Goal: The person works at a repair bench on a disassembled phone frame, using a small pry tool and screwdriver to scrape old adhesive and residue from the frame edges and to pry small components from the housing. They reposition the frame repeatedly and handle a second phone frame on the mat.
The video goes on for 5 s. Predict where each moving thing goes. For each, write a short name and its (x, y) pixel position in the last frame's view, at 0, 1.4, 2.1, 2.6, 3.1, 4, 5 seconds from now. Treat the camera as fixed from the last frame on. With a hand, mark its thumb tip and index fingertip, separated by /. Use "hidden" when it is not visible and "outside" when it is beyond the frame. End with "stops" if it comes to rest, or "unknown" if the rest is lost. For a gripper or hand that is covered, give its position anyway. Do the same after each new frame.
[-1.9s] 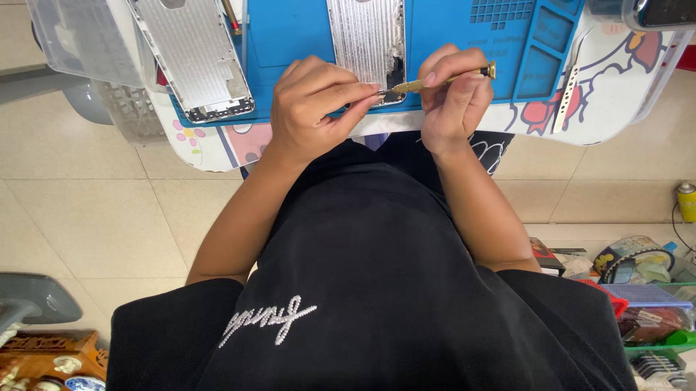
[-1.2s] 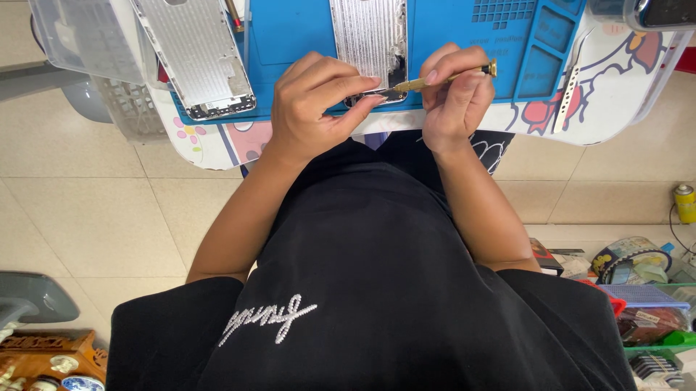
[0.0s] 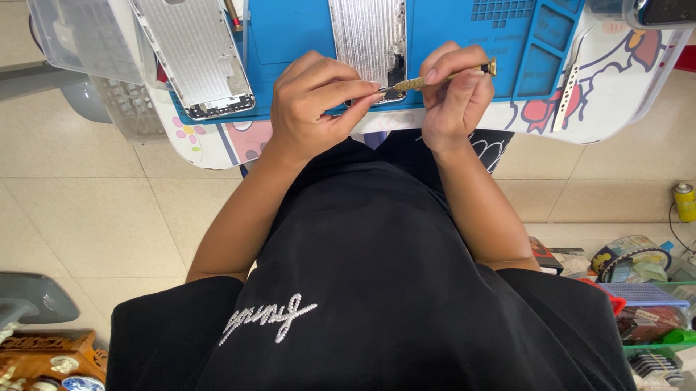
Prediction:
gold precision screwdriver: (437, 79) (392, 107) (381, 108) (354, 108) (359, 104) hidden (422, 84)
left hand: (380, 95)/(373, 87) (348, 73)/(361, 52) (350, 76)/(362, 51) (344, 76)/(359, 50) (343, 75)/(360, 50) (345, 77)/(363, 50) (347, 74)/(366, 47)
right hand: (475, 74)/(438, 72) (399, 112)/(389, 105) (371, 108)/(372, 100) (366, 123)/(374, 115) (370, 117)/(395, 111) (382, 107)/(385, 98) (439, 85)/(428, 75)

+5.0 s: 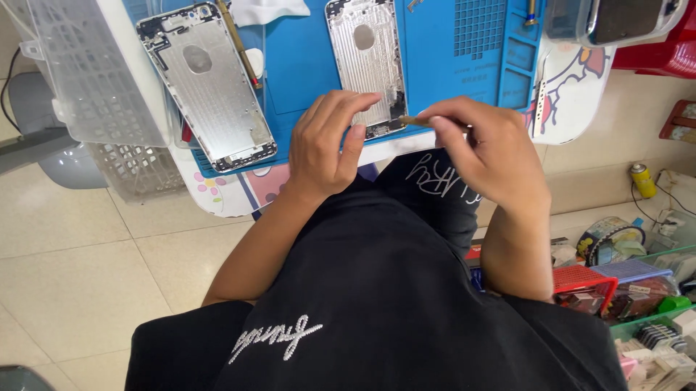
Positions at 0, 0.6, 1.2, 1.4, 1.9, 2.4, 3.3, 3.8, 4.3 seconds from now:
gold precision screwdriver: (431, 123) (466, 78) (468, 72) stops
small metal bracket: (414, 4) (414, 4) (414, 4) (416, 10) (423, 7) hidden hidden (406, 239) (404, 243)
left hand: (363, 120)/(374, 96) (376, 111)/(380, 87) (374, 109)/(379, 86) (372, 112)/(378, 90) (374, 113)/(381, 89) (372, 117)/(382, 102) (424, 295)/(432, 290) (420, 283)/(425, 284) (419, 282)/(429, 277)
right hand: (437, 120)/(426, 112) (443, 108)/(448, 88) (441, 5)/outside (440, 5)/outside (436, 7)/outside (446, 120)/(454, 118) (410, 260)/(386, 250) (416, 249)/(399, 242) (407, 241)/(401, 237)

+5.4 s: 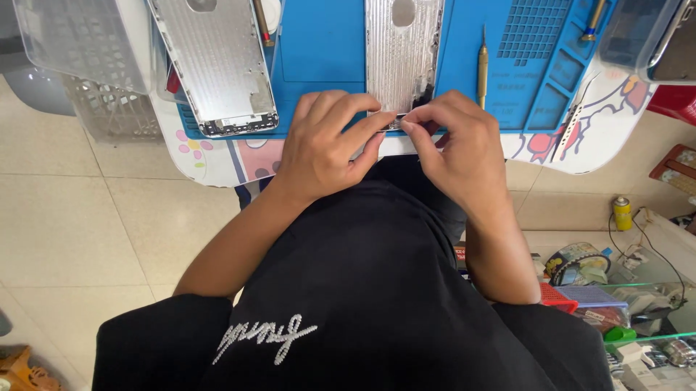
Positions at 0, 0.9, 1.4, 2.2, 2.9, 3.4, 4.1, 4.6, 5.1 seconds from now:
gold precision screwdriver: (483, 74) (483, 74) (483, 74) (483, 74) (483, 65) (522, 15) outside outside (529, 10)
small metal bracket: (397, 122) (395, 112) (397, 109) (400, 113) (401, 106) stops
left hand: (379, 134)/(390, 115) (379, 133)/(391, 110) (378, 130)/(391, 110) (380, 133)/(395, 117) (375, 119)/(390, 101) (374, 112)/(386, 94) (372, 113)/(382, 90) stops
right hand: (408, 122)/(412, 117) (400, 116)/(407, 111) (404, 114)/(410, 102) (409, 130)/(414, 116) (476, 85)/(490, 68) (517, 48)/(503, 41) (482, 5)/outside (531, 55)/outside outside

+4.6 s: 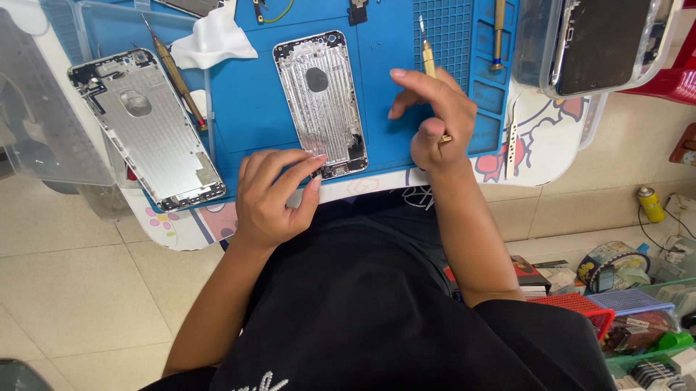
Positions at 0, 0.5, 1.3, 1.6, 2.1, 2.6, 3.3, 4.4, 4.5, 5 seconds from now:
gold precision screwdriver: (432, 74) (427, 82) (426, 77) (441, 76) (397, 141) (388, 153) (386, 153) (388, 150) (387, 150) (400, 159)
left hand: (317, 177)/(320, 160) (318, 175)/(322, 158) (319, 176)/(322, 157) (319, 175)/(322, 157) (329, 165)/(315, 145) (334, 163)/(322, 154) (333, 161)/(322, 158) (336, 171)/(319, 151) (336, 167)/(321, 151) (338, 185)/(335, 169)
right hand: (430, 127)/(396, 73) (449, 65)/(406, 63) (447, 58)/(408, 55) (438, 68)/(427, 54) (389, 137)/(384, 133) (378, 148)/(373, 146) (374, 149)/(369, 147) (380, 144)/(375, 142) (379, 144)/(373, 143) (392, 161)/(382, 150)

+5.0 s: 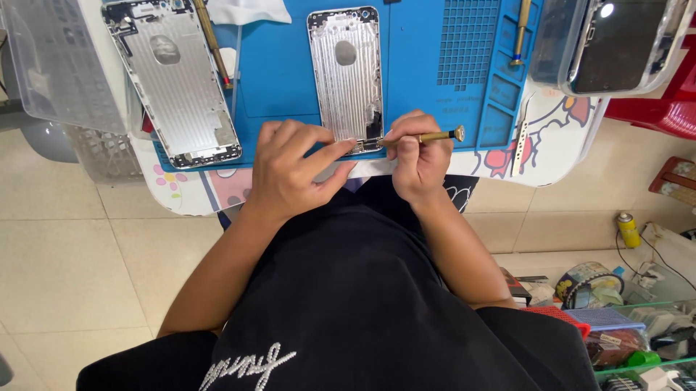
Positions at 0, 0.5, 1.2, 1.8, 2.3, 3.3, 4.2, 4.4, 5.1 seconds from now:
gold precision screwdriver: (413, 139) (401, 143) (396, 146) (381, 159) (382, 160) (375, 162) (413, 154) (442, 105) (437, 65)
left hand: (350, 163)/(350, 145) (355, 165)/(355, 147) (354, 163)/(354, 149) (350, 161)/(351, 148) (350, 168)/(348, 153) (352, 169)/(349, 154) (353, 175)/(354, 156) (404, 262)/(429, 257) (422, 245)/(445, 236)
right hand: (406, 140)/(395, 133) (383, 138)/(386, 140) (375, 139)/(379, 139) (355, 154)/(360, 145) (364, 164)/(379, 139) (377, 173)/(388, 162) (406, 156)/(399, 140) (445, 114)/(437, 99) (437, 75)/(435, 55)

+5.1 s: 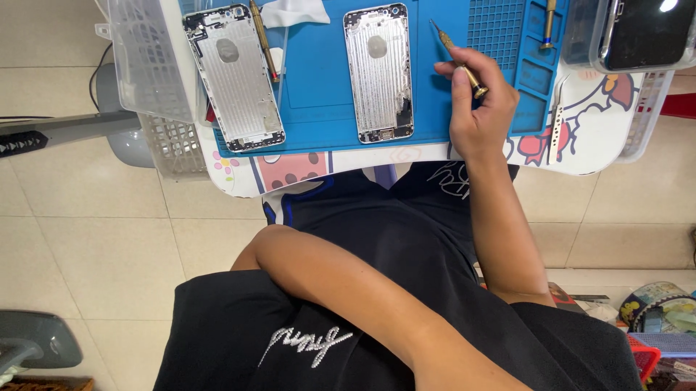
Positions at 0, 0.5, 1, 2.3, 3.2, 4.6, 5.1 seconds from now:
gold precision screwdriver: (458, 59) (462, 60) (458, 69) (439, 102) (437, 101) (436, 111) (436, 110)
left hand: (439, 223)/(460, 213) (475, 285)/(506, 275) (437, 181)/(452, 161) (387, 120)/(380, 112) (387, 122)/(377, 108) (391, 128)/(384, 124) (391, 128)/(383, 124)
right hand: (458, 68)/(456, 50) (465, 70)/(460, 53) (457, 75)/(455, 60) (454, 98)/(438, 98) (453, 96)/(438, 96) (454, 108)/(430, 110) (454, 106)/(431, 107)

